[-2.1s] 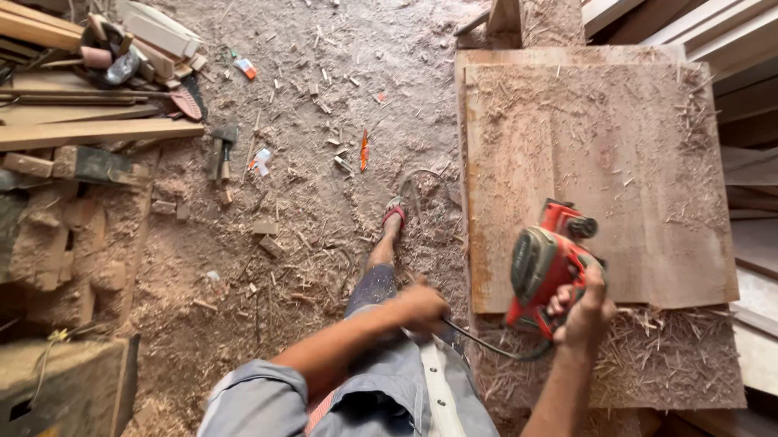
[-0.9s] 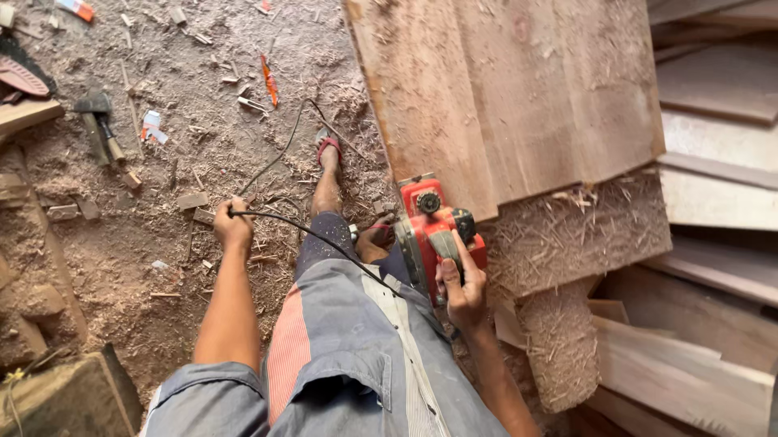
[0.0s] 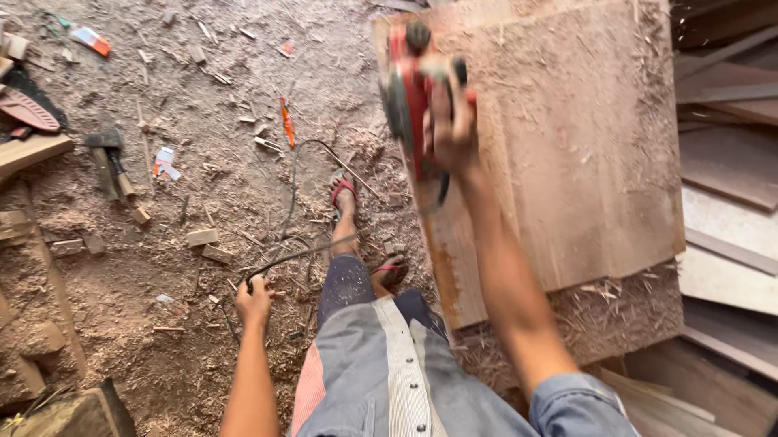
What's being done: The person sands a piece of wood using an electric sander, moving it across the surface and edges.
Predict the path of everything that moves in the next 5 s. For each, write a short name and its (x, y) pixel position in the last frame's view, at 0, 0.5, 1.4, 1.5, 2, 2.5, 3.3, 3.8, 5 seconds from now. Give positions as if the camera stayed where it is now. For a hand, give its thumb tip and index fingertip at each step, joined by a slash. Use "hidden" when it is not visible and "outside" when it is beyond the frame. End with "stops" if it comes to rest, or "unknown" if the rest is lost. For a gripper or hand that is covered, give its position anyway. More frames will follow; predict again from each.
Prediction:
red electric planer: (422, 97) (455, 377) (441, 153) (449, 241) (468, 246) (441, 63) (487, 188) (476, 75) outside
black power cord: (298, 255) (337, 315) (290, 272) (308, 276) (323, 279) (300, 226) (370, 277) (424, 260) (417, 204)
left hand: (256, 275)/(259, 276) (309, 284)/(302, 279) (267, 246)/(263, 251) (285, 248)/(279, 250) (299, 227)/(301, 221) (264, 222)/(255, 213) (398, 205)/(390, 186) (376, 201)/(378, 187) (373, 221)/(363, 204)
right hand: (441, 88)/(427, 87) (468, 424)/(476, 384) (443, 167)/(447, 142) (454, 266)/(461, 238) (476, 268)/(479, 242) (447, 66)/(456, 33) (496, 206)/(500, 181) (486, 78)/(483, 59) outside

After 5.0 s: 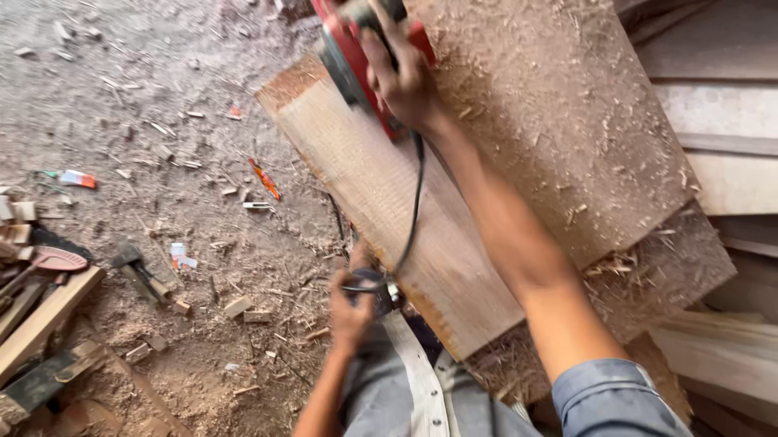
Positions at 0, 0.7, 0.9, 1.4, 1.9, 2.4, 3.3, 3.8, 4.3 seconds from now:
red electric planer: (368, 51) (540, 316) (507, 224) outside (570, 318) (484, 100) (598, 299) (485, 51) (478, 66)
black power cord: (407, 249) (419, 283) (386, 278) (437, 278) (449, 273) (469, 312) (467, 271) (477, 298) (470, 300)
left hand: (370, 287)/(355, 271) (343, 192)/(317, 179) (339, 190)/(318, 178) (345, 199)/(320, 190) (385, 207)/(366, 187) (386, 205)/(375, 185) (396, 194)/(382, 172) (402, 195)/(391, 171) (405, 195)/(394, 174)
right hand: (373, 45)/(372, 6) (568, 354)/(561, 316) (523, 239)/(522, 204) outside (601, 355)/(594, 318) (497, 99)/(494, 73) (635, 334)/(622, 299) (498, 41)/(497, 15) (492, 78)/(487, 41)

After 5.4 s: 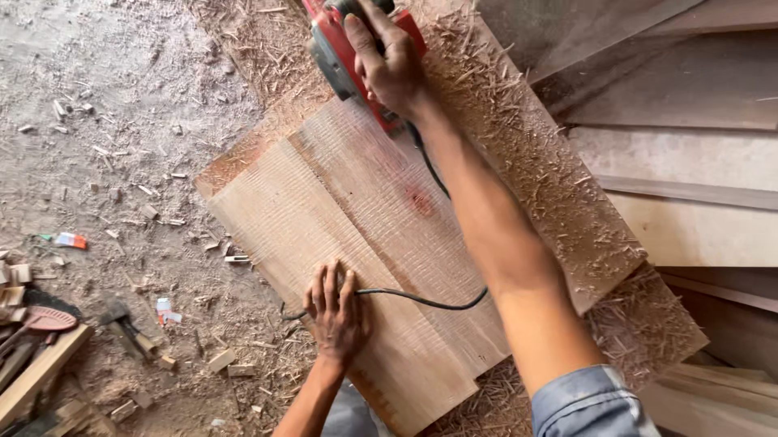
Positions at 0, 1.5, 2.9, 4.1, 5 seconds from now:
red electric planer: (362, 51) (564, 273) (602, 270) (623, 310) outside
black power cord: (432, 303) (497, 394) stops
left hand: (358, 298)/(348, 272) (347, 199)/(312, 172) (357, 198)/(326, 166) (355, 199)/(321, 165) (371, 201)/(342, 169)
right hand: (356, 32)/outside (597, 296)/(581, 262) (644, 289)/(628, 254) (679, 346)/(663, 311) outside

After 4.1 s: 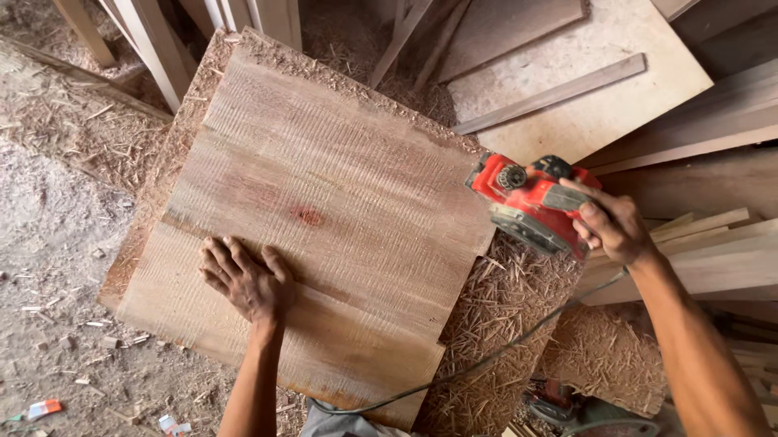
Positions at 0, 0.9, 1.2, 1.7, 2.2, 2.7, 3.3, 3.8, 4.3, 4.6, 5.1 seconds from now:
red electric planer: (532, 204) (246, 26) (363, 79) (554, 213) (525, 176) (492, 156) (429, 116) (361, 82) (290, 49) (290, 46) (330, 38)
left hand: (265, 246)/(221, 236) (283, 239)/(242, 228) (276, 246)/(235, 236) (265, 243)/(222, 229) (280, 244)/(236, 231) (286, 248)/(246, 236) (292, 250)/(252, 238) (295, 249)/(259, 238) (300, 242)/(262, 232) stops
right hand: (585, 207)/(564, 185) outside/(246, 15) (378, 61)/(363, 35) (605, 220)/(586, 194) (571, 179)/(549, 155) (533, 153)/(511, 128) (459, 104)/(441, 80) (374, 52)/(362, 35) (283, 1)/(298, 21) outside/(309, 25) (386, 11)/(368, 34)

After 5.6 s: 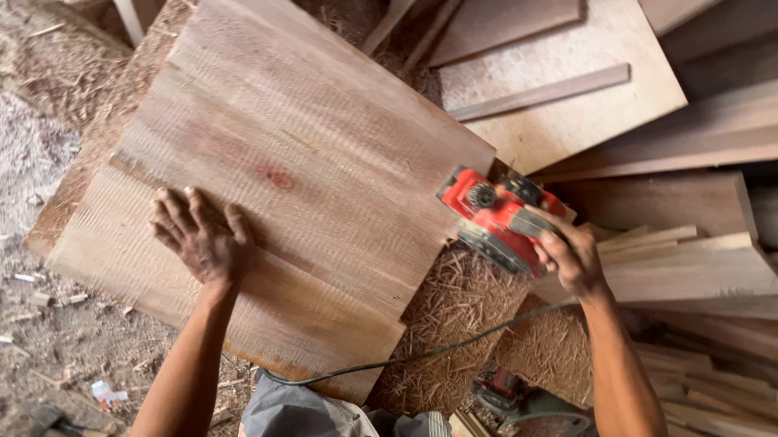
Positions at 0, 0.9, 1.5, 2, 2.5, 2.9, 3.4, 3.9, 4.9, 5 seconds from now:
red electric planer: (503, 221) (469, 172) (435, 144) (394, 114) (345, 83) (305, 60) (270, 40) (244, 18) (486, 220) (485, 218)
left hand: (229, 203)/(185, 187) (238, 206)/(195, 187) (249, 212)/(207, 194) (253, 213)/(211, 196) (258, 215)/(218, 198) (263, 214)/(222, 196) (267, 210)/(222, 192) (266, 205)/(224, 189) (240, 206)/(197, 189) (242, 206)/(199, 188)
right hand: (546, 232)/(529, 210) (503, 181)/(493, 152) (466, 146)/(452, 117) (420, 106)/(409, 80) (361, 61)/(356, 42) (306, 14)/(317, 26) outside/(289, 8) outside (524, 235)/(513, 204) (522, 232)/(510, 201)

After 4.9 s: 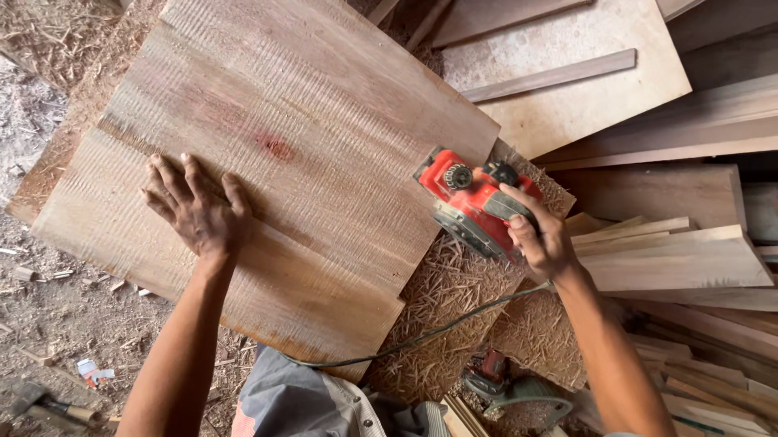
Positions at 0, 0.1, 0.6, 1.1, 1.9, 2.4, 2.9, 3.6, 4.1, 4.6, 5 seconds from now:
red electric planer: (479, 204) (478, 201) (445, 165) (410, 139) (305, 60) (269, 40) (220, 16) (349, 58) (487, 237) (453, 193) (414, 158)
left hand: (227, 177)/(182, 156) (230, 177)/(184, 155) (234, 177)/(190, 155) (240, 181)/(197, 159) (249, 186)/(205, 164) (249, 183)/(205, 163) (253, 179)/(208, 161) (235, 187)/(212, 155) (107, 153)/(67, 153) (110, 155)/(73, 155) (119, 153)/(81, 160)
right hand: (515, 220)/(506, 189) (514, 216)/(504, 186) (479, 173)/(467, 145) (439, 136)/(431, 112) (319, 37)/(318, 17) outside/(281, 10) outside (418, 78)/(400, 53) (533, 261)/(518, 231) (488, 211)/(477, 177) (446, 171)/(436, 140)

